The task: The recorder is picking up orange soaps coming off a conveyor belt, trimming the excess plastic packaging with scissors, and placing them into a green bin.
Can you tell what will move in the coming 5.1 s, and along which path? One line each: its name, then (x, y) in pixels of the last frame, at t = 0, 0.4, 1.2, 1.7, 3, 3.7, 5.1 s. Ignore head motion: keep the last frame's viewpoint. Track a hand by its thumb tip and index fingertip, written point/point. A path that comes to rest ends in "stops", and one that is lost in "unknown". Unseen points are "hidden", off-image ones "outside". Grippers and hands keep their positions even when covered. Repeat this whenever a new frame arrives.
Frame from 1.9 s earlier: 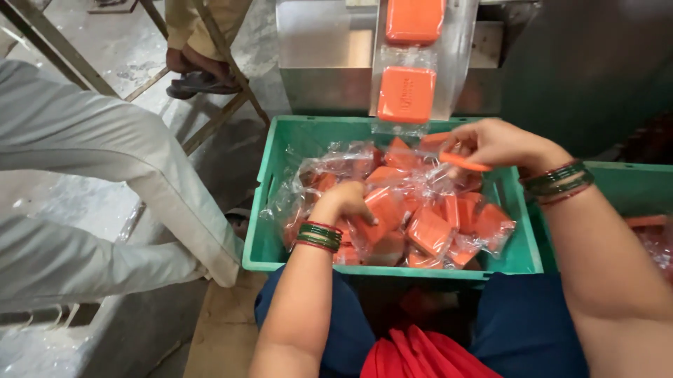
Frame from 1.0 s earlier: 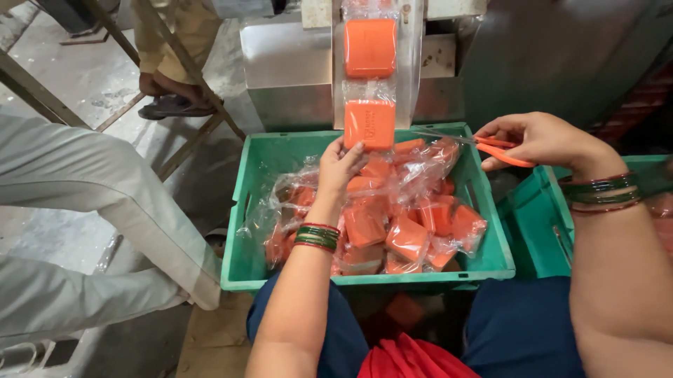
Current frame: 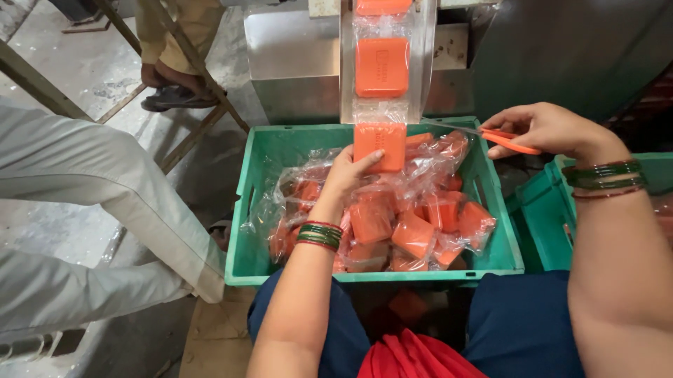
orange-handled scissors: (488, 135) (453, 129) (421, 140) (408, 147) (494, 125) (479, 138) (417, 143)
wrapped orange soap: (380, 147) (381, 159) (379, 174) (388, 196) (361, 149) (381, 169) (375, 197)
wrapped orange soap: (382, 67) (382, 67) (382, 67) (382, 67) (382, 67) (384, 140) (347, 169)
left hand: (379, 152)/(377, 147) (382, 166)/(379, 155) (382, 187)/(380, 170) (386, 206)/(387, 186) (355, 148)/(353, 134) (379, 177)/(376, 163) (375, 206)/(374, 194)
right hand: (493, 156)/(484, 131) (460, 146)/(448, 127) (427, 156)/(423, 140) (414, 163)/(407, 146) (495, 147)/(490, 124) (484, 158)/(477, 133) (424, 159)/(415, 143)

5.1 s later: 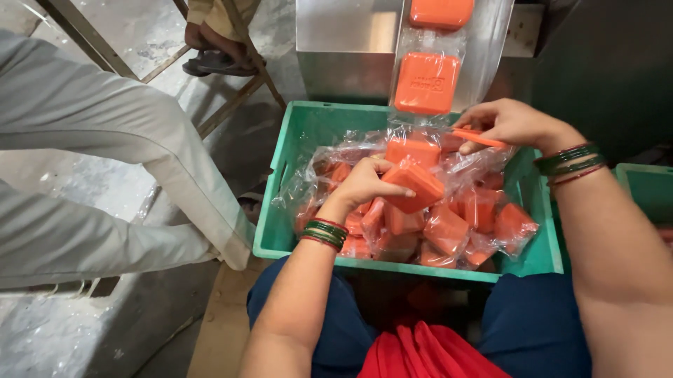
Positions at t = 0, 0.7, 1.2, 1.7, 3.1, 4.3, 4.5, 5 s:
orange-handled scissors: (461, 133) (453, 130) (521, 135) outside (490, 137) (448, 142) (437, 144) (526, 100)
wrapped orange soap: (412, 187) (410, 208) (461, 174) outside hidden hidden hidden hidden
wrapped orange soap: (412, 154) (409, 178) (481, 145) outside hidden hidden hidden hidden
wrapped orange soap: (426, 83) (426, 83) (426, 83) (426, 83) (417, 162) (407, 182) (413, 201) (401, 138)
left hand: (408, 195)/(408, 182) (408, 211)/(392, 200) (452, 163)/(419, 114) (386, 131)/(365, 122) (407, 169)/(409, 149) (399, 188)/(402, 163) (400, 206)/(402, 183) (378, 132)/(378, 121)
right hand: (466, 152)/(458, 134) (453, 150)/(446, 133) (471, 169)/(492, 115) outside (497, 155)/(484, 133) (453, 159)/(443, 145) (444, 159)/(434, 146) (523, 122)/(512, 98)

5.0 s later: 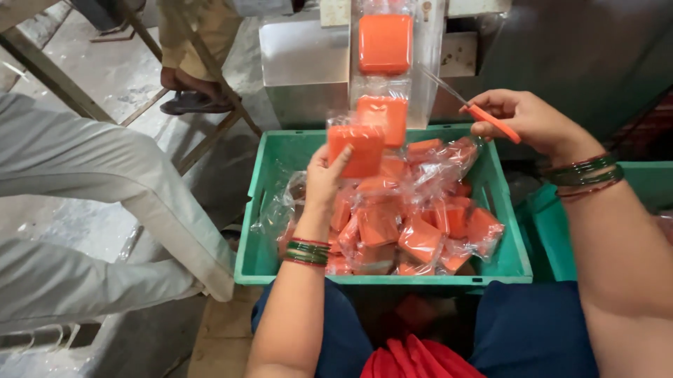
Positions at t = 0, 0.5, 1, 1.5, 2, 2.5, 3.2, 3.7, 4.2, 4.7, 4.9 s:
orange-handled scissors: (475, 110) (490, 134) (483, 133) (456, 131) (433, 135) (414, 142) (471, 140) outside outside (499, 157) (496, 156)
wrapped orange soap: (354, 150) (378, 149) (384, 168) (385, 182) (385, 187) (375, 195) (417, 190) (670, 235) hidden hidden hidden
wrapped orange soap: (383, 119) (383, 117) (387, 137) (388, 149) (386, 155) (378, 164) (424, 144) outside hidden hidden hidden
wrapped orange soap: (385, 43) (385, 43) (385, 43) (385, 43) (385, 43) (385, 43) (385, 43) (385, 43) (390, 156) (390, 163) (390, 165)
left hand: (349, 150)/(349, 140) (365, 150)/(367, 139) (373, 162)/(359, 143) (377, 175)/(374, 158) (381, 179)/(378, 165) (377, 184)/(375, 171) (406, 171)/(396, 138) (363, 142)/(345, 138) (379, 147)/(371, 139) (383, 145)/(381, 150) (386, 153)/(377, 147)
right hand: (475, 130)/(465, 109) (495, 154)/(486, 134) (487, 150)/(480, 131) (465, 148)/(453, 130) (443, 148)/(433, 134) (421, 156)/(415, 143) (423, 192)/(440, 136) (660, 239)/outside (665, 215)/(665, 228) (495, 175)/(501, 145) (494, 176)/(496, 150)

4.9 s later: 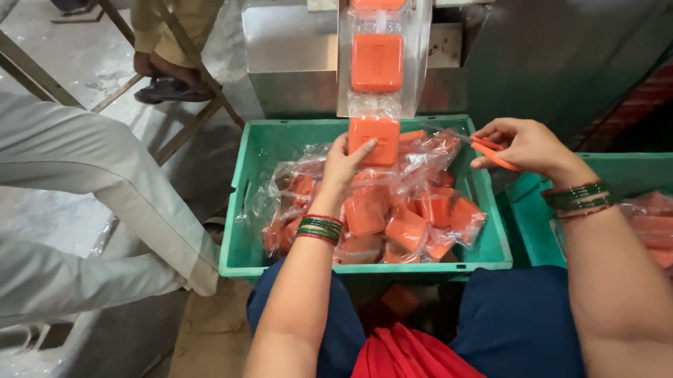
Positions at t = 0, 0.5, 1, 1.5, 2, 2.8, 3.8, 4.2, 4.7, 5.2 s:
orange-handled scissors: (477, 145) (451, 129) (430, 126) (407, 137) (433, 135) (459, 121) (469, 135) (458, 120) (439, 122) (419, 130)
wrapped orange soap: (373, 142) (369, 146) (360, 150) (360, 164) (366, 180) (314, 137) (337, 124) (341, 125) (329, 130) (323, 137)
wrapped orange soap: (376, 62) (376, 62) (376, 62) (376, 62) (376, 62) (376, 62) (372, 121) (375, 129) (357, 133) (347, 145)
left hand: (371, 142)/(362, 135) (364, 158)/(364, 148) (368, 165)/(369, 148) (368, 177)/(372, 164) (370, 198)/(374, 184) (319, 144)/(317, 130) (370, 143)/(360, 134) (370, 152)/(357, 142) (363, 157)/(354, 148) (360, 166)/(354, 155)
right hand: (475, 164)/(478, 138) (455, 147)/(449, 127) (436, 144)/(431, 128) (412, 155)/(410, 139) (434, 158)/(423, 135) (450, 142)/(461, 114) (468, 156)/(469, 131) (463, 139)/(457, 116) (444, 139)/(440, 119) (422, 151)/(421, 125)

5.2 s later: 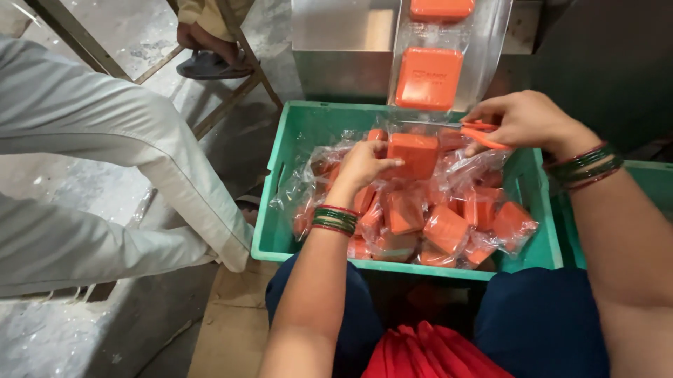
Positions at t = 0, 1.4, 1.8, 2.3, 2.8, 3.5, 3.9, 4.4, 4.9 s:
orange-handled scissors: (469, 129) (515, 159) (533, 164) (542, 149) (499, 138) (456, 142) (459, 153) (511, 210) outside
wrapped orange soap: (376, 138) (342, 123) (367, 126) (381, 133) (384, 145) (375, 146) (362, 155) (441, 147) outside
wrapped orange soap: (412, 155) (353, 130) hidden hidden hidden hidden hidden hidden hidden
wrapped orange soap: (428, 79) (428, 79) (444, 119) (448, 136) (443, 155) (414, 163) (413, 197) hidden outside
left hand: (400, 164)/(393, 151) (379, 131)/(358, 140) (396, 132)/(386, 129) (414, 149)/(400, 141) (406, 169)/(396, 159) (398, 175)/(386, 162) (383, 185)/(367, 177) (423, 187)/(405, 143) (399, 122)/(359, 109)
right hand: (471, 153)/(472, 124) (518, 189)/(508, 153) (534, 191)/(529, 159) (541, 178)/(539, 142) (501, 161)/(496, 132) (459, 164)/(452, 137) (464, 172)/(461, 152) (477, 240)/(471, 151) outside

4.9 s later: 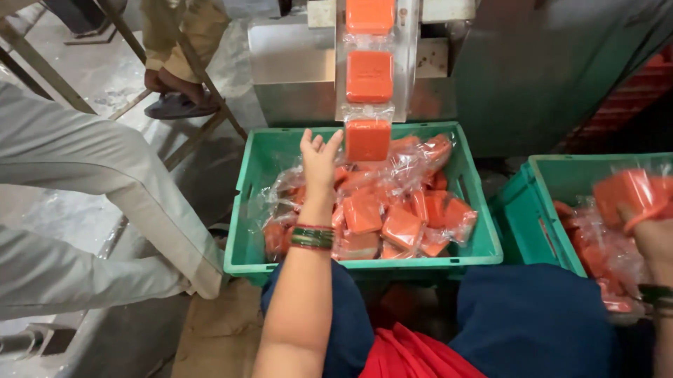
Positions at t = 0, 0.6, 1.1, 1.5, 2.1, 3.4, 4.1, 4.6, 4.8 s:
orange-handled scissors: (654, 206) (541, 180) (454, 160) (427, 159) (397, 169) (618, 207) (458, 161) (428, 162) (407, 168)
wrapped orange soap: (368, 140) (359, 150) (361, 156) (362, 177) (355, 191) hidden hidden hidden hidden
wrapped orange soap: (369, 77) (369, 77) (369, 77) (369, 77) (369, 77) (368, 146) (371, 177) (368, 184) (368, 189)
left hand: (343, 136)/(311, 130) (364, 163)/(330, 135) (368, 170)/(352, 152) (366, 184)/(361, 166) (360, 197)/(357, 178) (374, 164)/(342, 138) (370, 174)/(369, 163) (368, 186)/(369, 176) (369, 191)/(369, 181)

